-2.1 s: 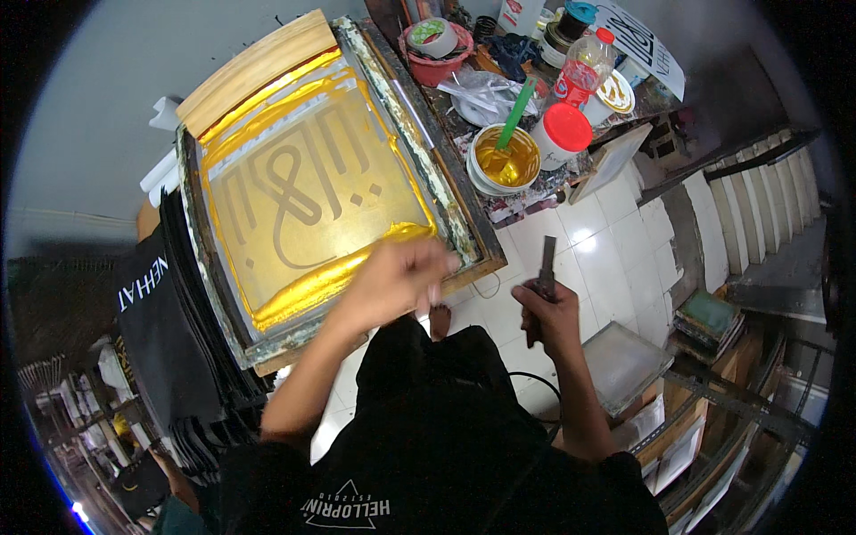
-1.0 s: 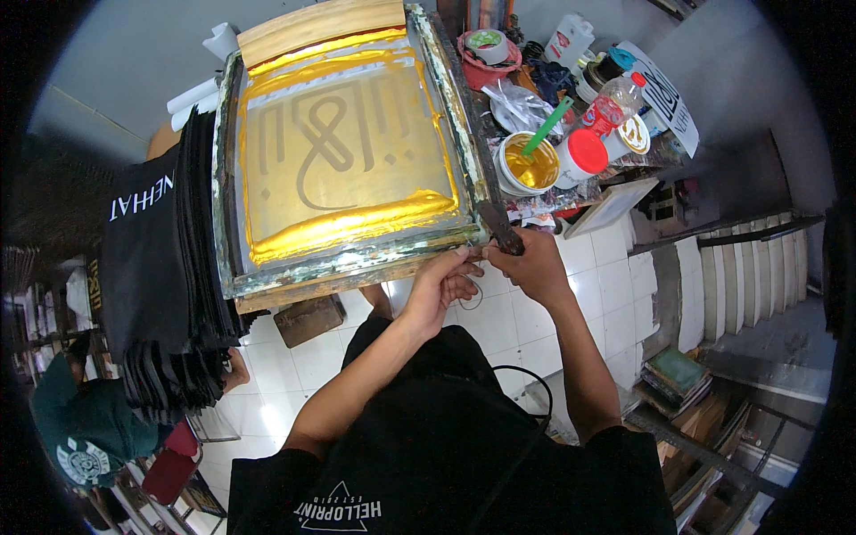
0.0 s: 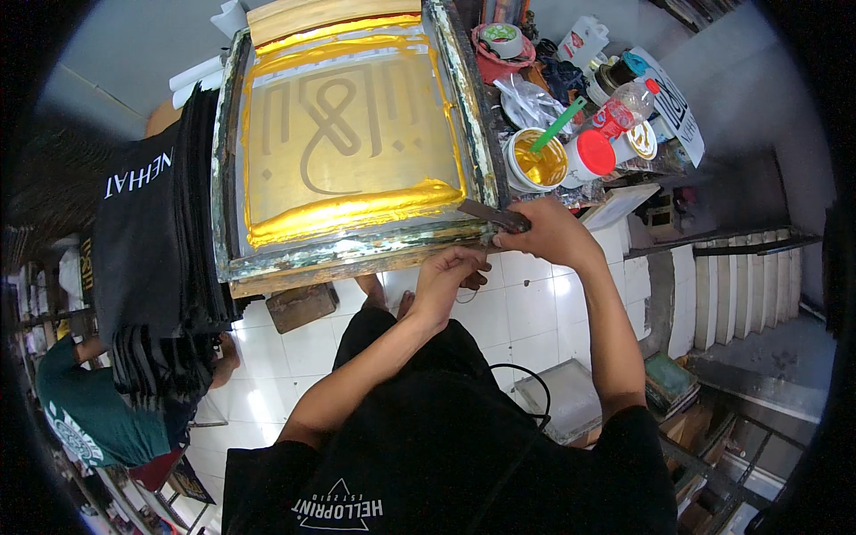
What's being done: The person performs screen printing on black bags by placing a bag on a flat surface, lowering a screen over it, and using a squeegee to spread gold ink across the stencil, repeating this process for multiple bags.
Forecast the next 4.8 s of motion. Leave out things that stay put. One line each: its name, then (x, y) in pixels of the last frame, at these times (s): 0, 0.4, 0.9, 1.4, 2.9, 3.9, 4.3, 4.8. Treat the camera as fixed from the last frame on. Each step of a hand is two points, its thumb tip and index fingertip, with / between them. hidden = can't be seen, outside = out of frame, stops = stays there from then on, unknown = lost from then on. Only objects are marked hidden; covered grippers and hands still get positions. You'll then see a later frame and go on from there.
utility knife: (499, 218) (501, 206) (518, 254) (536, 244) (529, 254) (515, 238) (520, 217) (600, 235)
small piece of clear tape: hidden hidden hidden hidden hidden hidden (493, 242) (545, 231)
left hand: (478, 259)/(484, 258) (475, 255)/(479, 261) (475, 252)/(480, 257) (476, 251)/(482, 257) (477, 233)/(482, 256) (469, 243)/(473, 257) (370, 288)/(333, 241) (294, 274)/(216, 258)
right hand: (501, 239)/(510, 233) (508, 228)/(519, 208) (530, 271)/(527, 248) (522, 252)/(532, 239) (542, 264)/(548, 262) (496, 236)/(500, 247) (508, 241)/(519, 249) (559, 248)/(566, 241)

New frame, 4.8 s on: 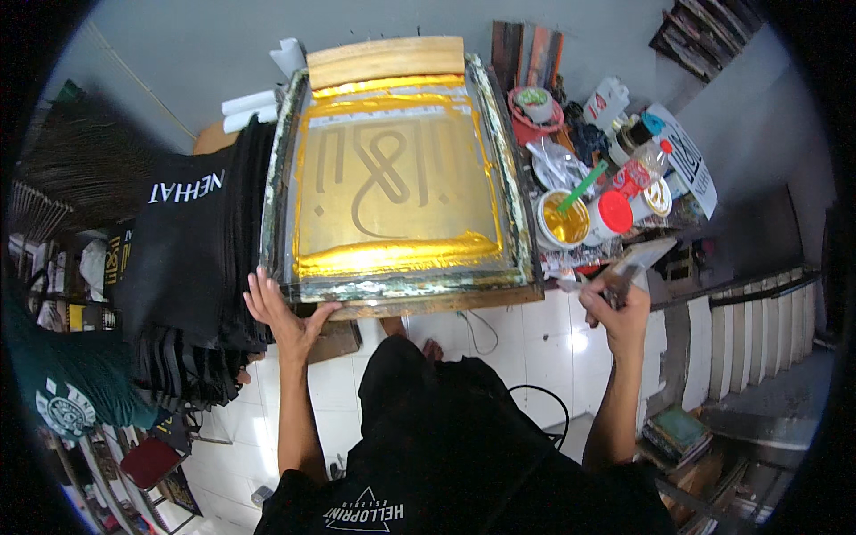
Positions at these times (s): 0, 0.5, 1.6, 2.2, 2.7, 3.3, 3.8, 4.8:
utility knife: (617, 285) (644, 236) outside outside outside outside outside hidden
screen printing frame: (395, 185) (373, 11) outside outside outside outside outside outside
small piece of clear tape: (568, 282) hidden hidden outside outside hidden hidden hidden
left hand: (337, 305)/(269, 278) (221, 8)/(106, 93) outside outside outside outside outside outside
right hand: (580, 297)/(586, 291) (593, 236)/(604, 222) outside outside outside outside outside unknown

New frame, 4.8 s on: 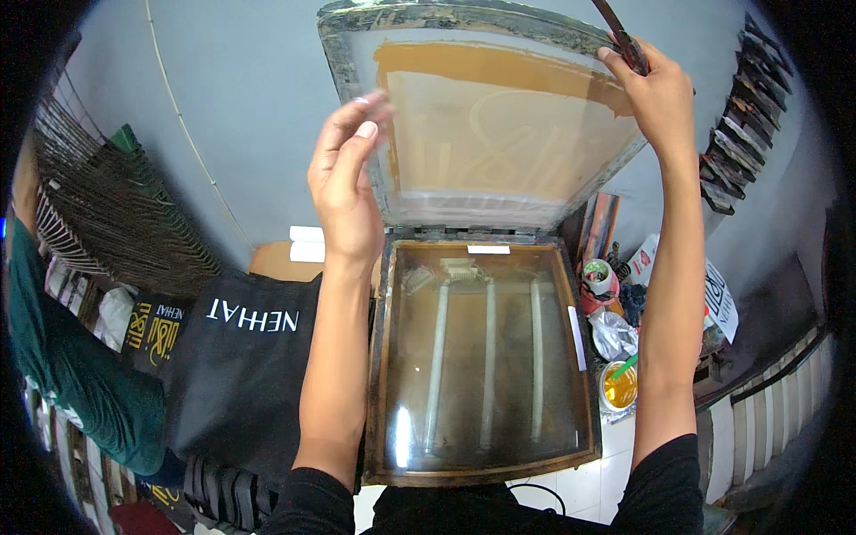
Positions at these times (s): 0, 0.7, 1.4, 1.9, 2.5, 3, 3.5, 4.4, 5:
screen printing frame: (492, 127) (515, 134) (511, 137) (515, 137) (517, 138) (517, 136) (519, 137) (509, 137) (526, 136)
left hand: (365, 125)/(376, 99) (460, 110)/(458, 101) (464, 80)/(464, 77) (472, 78)/(470, 73) (472, 77)/(470, 75) (473, 80)/(471, 76) (467, 85)/(462, 77) (470, 87)/(468, 86) (489, 76)/(477, 82)
right hand: (605, 46)/(615, 51) (612, 56)/(619, 56) (609, 51)/(621, 64) stops

